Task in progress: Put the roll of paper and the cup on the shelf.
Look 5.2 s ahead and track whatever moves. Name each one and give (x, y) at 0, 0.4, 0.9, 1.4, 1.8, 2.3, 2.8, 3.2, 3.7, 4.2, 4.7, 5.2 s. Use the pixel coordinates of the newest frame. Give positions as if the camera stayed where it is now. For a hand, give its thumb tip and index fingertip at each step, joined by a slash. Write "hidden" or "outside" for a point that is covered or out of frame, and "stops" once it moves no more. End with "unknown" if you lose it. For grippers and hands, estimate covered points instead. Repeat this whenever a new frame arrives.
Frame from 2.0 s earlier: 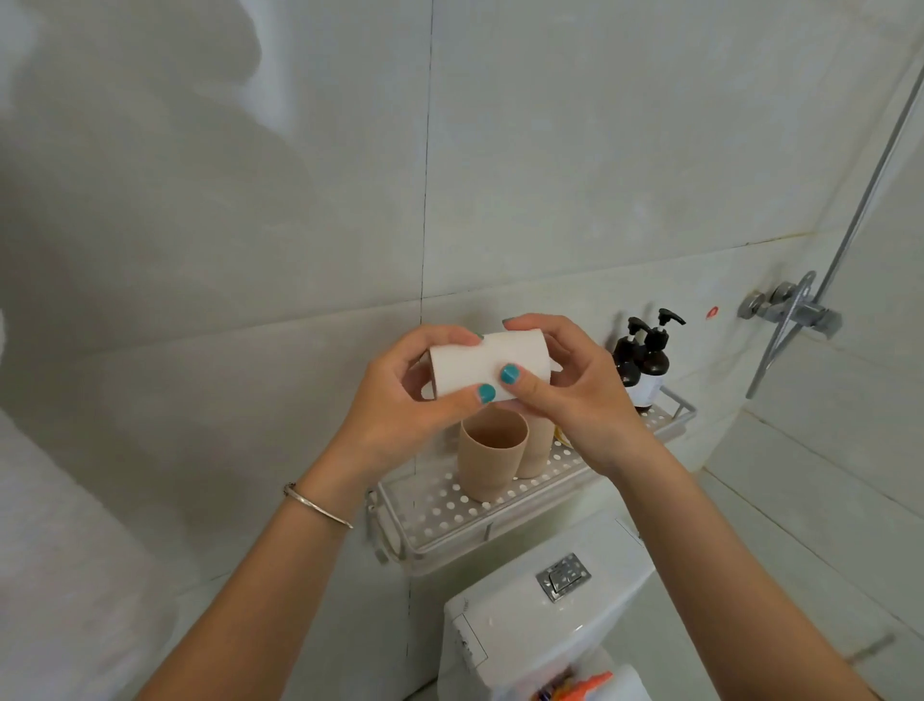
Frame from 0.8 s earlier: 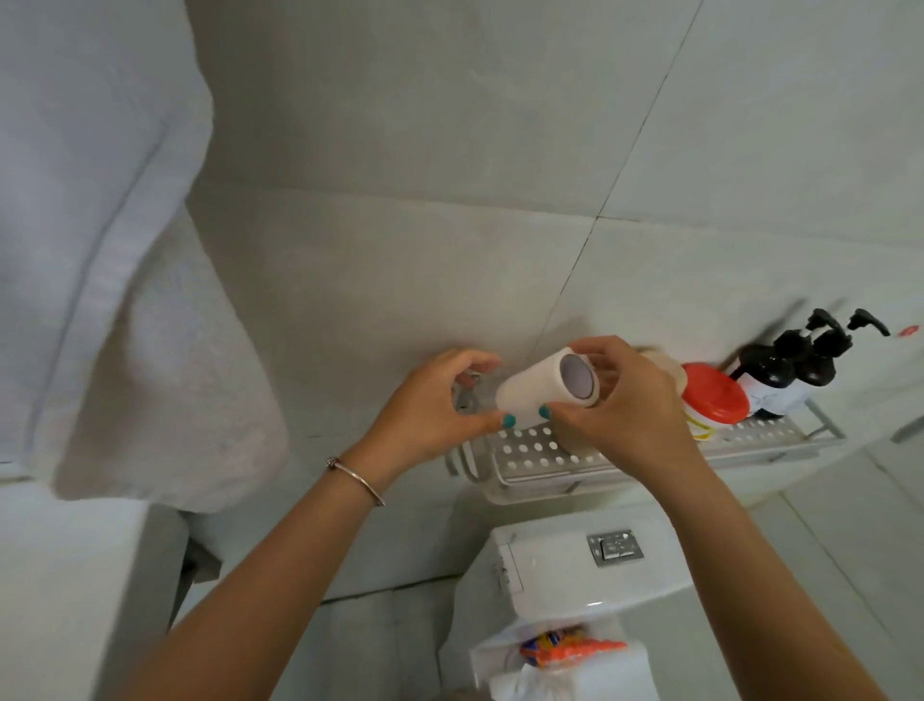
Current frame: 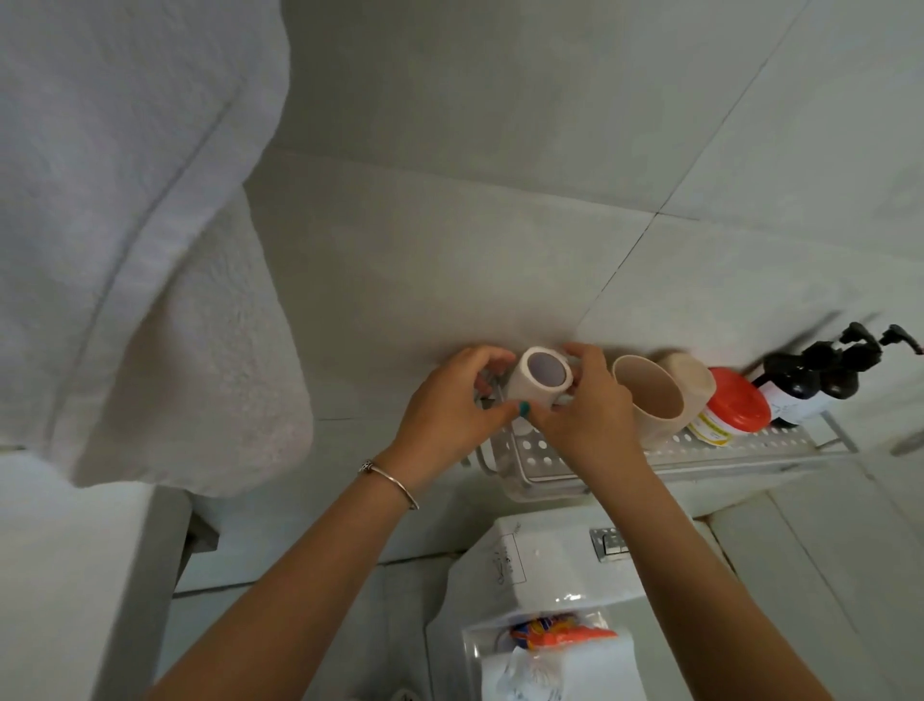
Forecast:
beige cup: (648, 402) (648, 402) (648, 402) (643, 402) (787, 333) (903, 317) (846, 322) (850, 340) (783, 371) (685, 402) (625, 417) (619, 404)
left hand: (525, 405)/(516, 362) (530, 409)/(523, 360) (598, 415)/(604, 359) (609, 408)/(625, 362) (744, 326)/(723, 255) (911, 339)/(853, 283) (884, 387)/(756, 207) (846, 417)/(792, 187) (762, 465)/(766, 338) (632, 441)/(645, 382) (614, 474)/(617, 401) (636, 462)/(624, 381)
right hand: (519, 405)/(563, 348) (521, 419)/(575, 367) (636, 429)/(702, 399) (594, 403)/(667, 402) (757, 334)/(848, 302) outside/(858, 300) (897, 397)/(797, 316) (919, 376)/(844, 297) (852, 414)/(823, 324) (673, 427)/(740, 364) (606, 439)/(659, 391) (619, 437)/(657, 416)

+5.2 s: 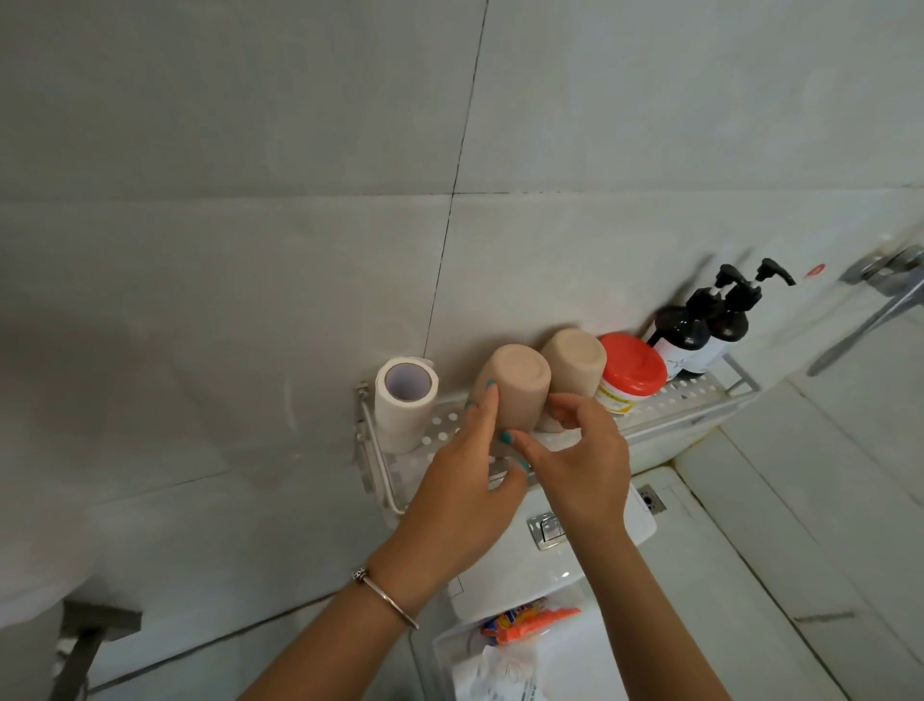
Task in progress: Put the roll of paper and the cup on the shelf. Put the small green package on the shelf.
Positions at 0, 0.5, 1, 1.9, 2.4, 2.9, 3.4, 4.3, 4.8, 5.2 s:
small green packet: hidden hidden hidden outside outside outside outside outside outside (736, 631)
small green packet: hidden hidden hidden outside outside outside outside outside outside (787, 672)
left hand: (519, 460)/(493, 375) (529, 455)/(516, 366) (544, 456)/(524, 362) (492, 566)/(501, 473) outside/(523, 656) outside outside outside outside (720, 631)/(734, 628)
right hand: (505, 433)/(544, 401) (535, 428)/(606, 348) (560, 406)/(600, 355) (548, 544)/(585, 499) outside outside outside outside outside (788, 693)/(798, 669)

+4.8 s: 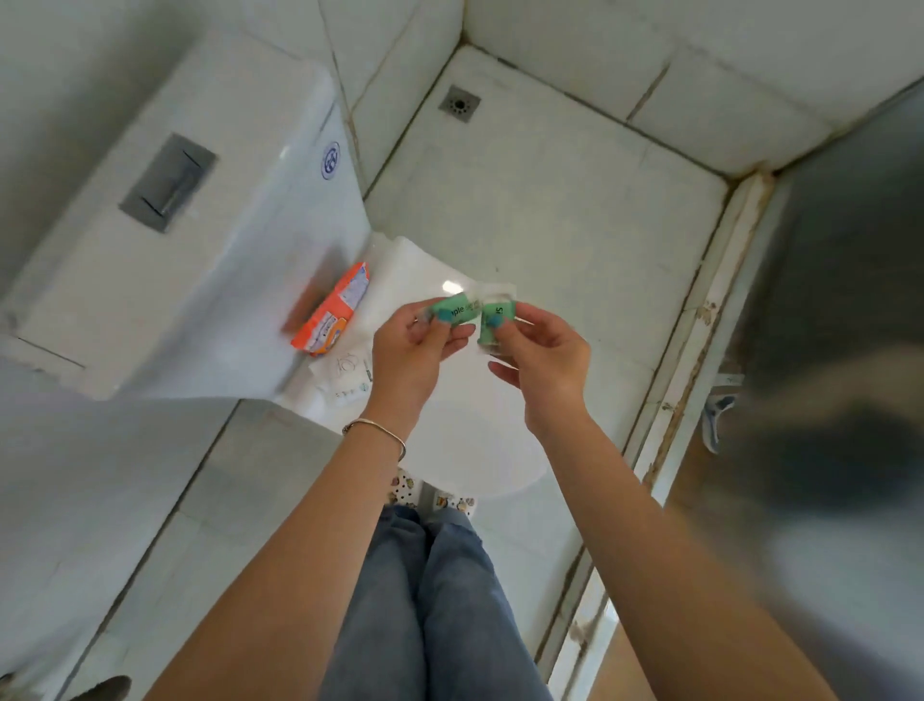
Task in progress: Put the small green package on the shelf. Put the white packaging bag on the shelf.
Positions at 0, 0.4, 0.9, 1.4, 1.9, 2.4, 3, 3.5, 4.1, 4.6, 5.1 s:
small green packet: (455, 309) (274, 71) hidden hidden hidden hidden hidden hidden hidden hidden hidden
small green packet: (497, 318) (359, 60) hidden hidden outside outside stops
white printed pouch: (346, 376) (346, 376) (346, 376) (346, 376) (346, 376) (346, 376) (346, 376) (346, 376) (370, 373) (359, 407) (375, 352)
white printed pouch: (530, 348) (530, 348) (530, 348) (530, 348) (530, 348) (530, 348) (530, 348) (530, 348) (527, 351) (497, 398) (470, 345)
left hand: (443, 317)/(448, 305) (236, 90)/(265, 66) unknown
right hand: (496, 319)/(506, 308) (366, 102)/(383, 42) unknown

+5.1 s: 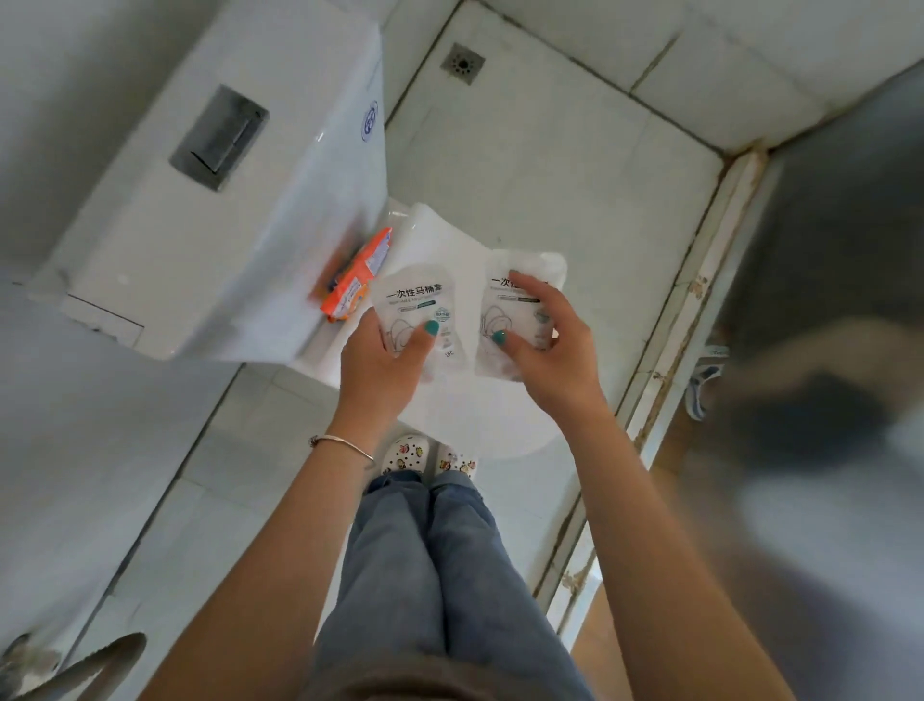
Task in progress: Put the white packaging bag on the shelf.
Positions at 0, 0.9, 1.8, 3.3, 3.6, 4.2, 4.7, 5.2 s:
white printed pouch: (420, 318) outside outside hidden hidden hidden hidden hidden

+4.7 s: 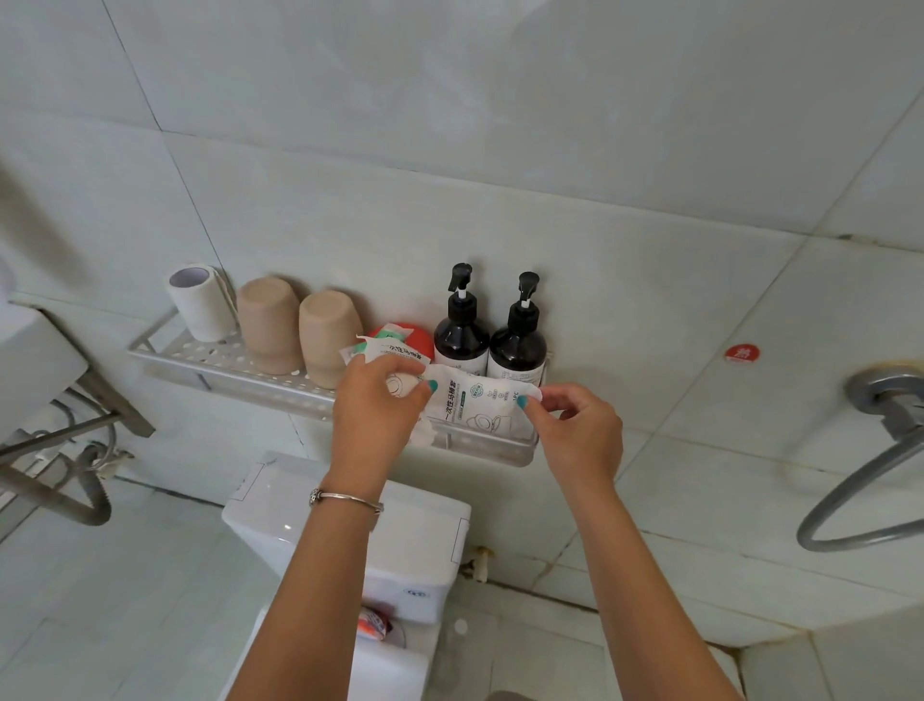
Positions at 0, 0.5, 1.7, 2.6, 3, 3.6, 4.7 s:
white printed pouch: (396, 364) (385, 369) (479, 373) (478, 392) (475, 400) (485, 402) (465, 393)
white printed pouch: (481, 406) (480, 408) (509, 426) stops
left hand: (432, 381)/(425, 365) (426, 382)/(418, 364) (444, 378)/(457, 363) (435, 393)/(447, 370) (431, 404)/(441, 383) (464, 405)/(465, 375) outside
right hand: (526, 394)/(533, 394) (523, 401)/(550, 373) (522, 395)/(527, 369) (527, 411)/(516, 378) (524, 418)/(510, 389) (527, 422)/(518, 393) outside/(453, 680)

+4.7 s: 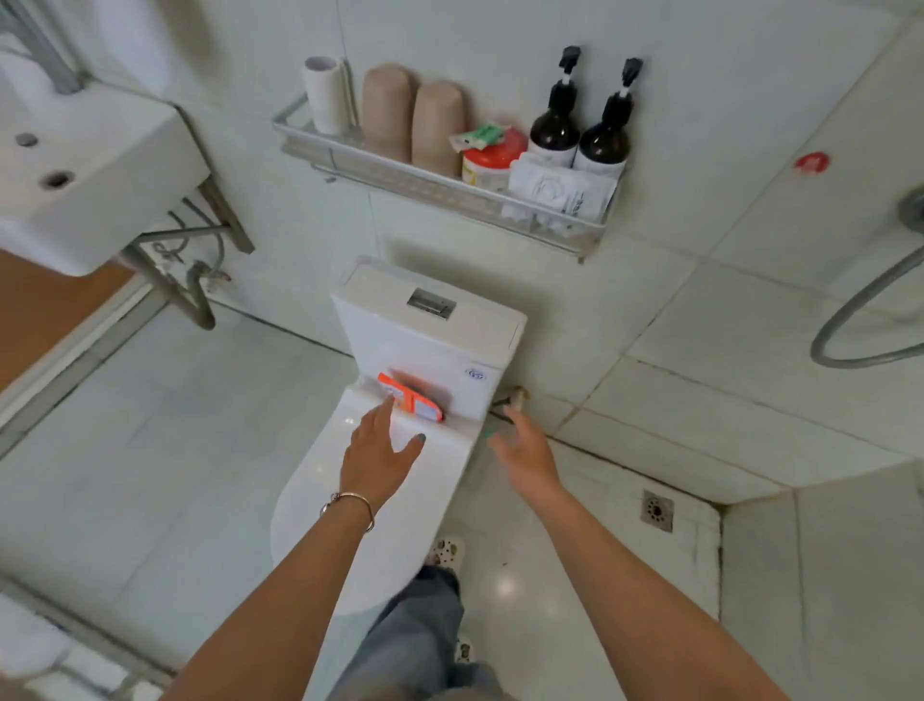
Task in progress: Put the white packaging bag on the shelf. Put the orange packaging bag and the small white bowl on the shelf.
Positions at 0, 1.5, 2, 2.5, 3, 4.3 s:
orange packaging bag: (411, 397) (411, 397) (412, 402) (400, 378) (301, 289) (258, 2)
small white bowl: hidden (370, 449) (369, 450) (355, 404) (253, 321) (204, 27)
left hand: (420, 436)/(388, 397) (377, 472)/(373, 427) (372, 467)/(369, 433) (360, 422)/(359, 385) (259, 354)/(270, 296) (195, 60)/outside
right hand: (490, 436)/(505, 410) (426, 426)/(440, 411) (423, 413)/(426, 412) (416, 385)/(417, 394) (330, 298)/(326, 289) outside

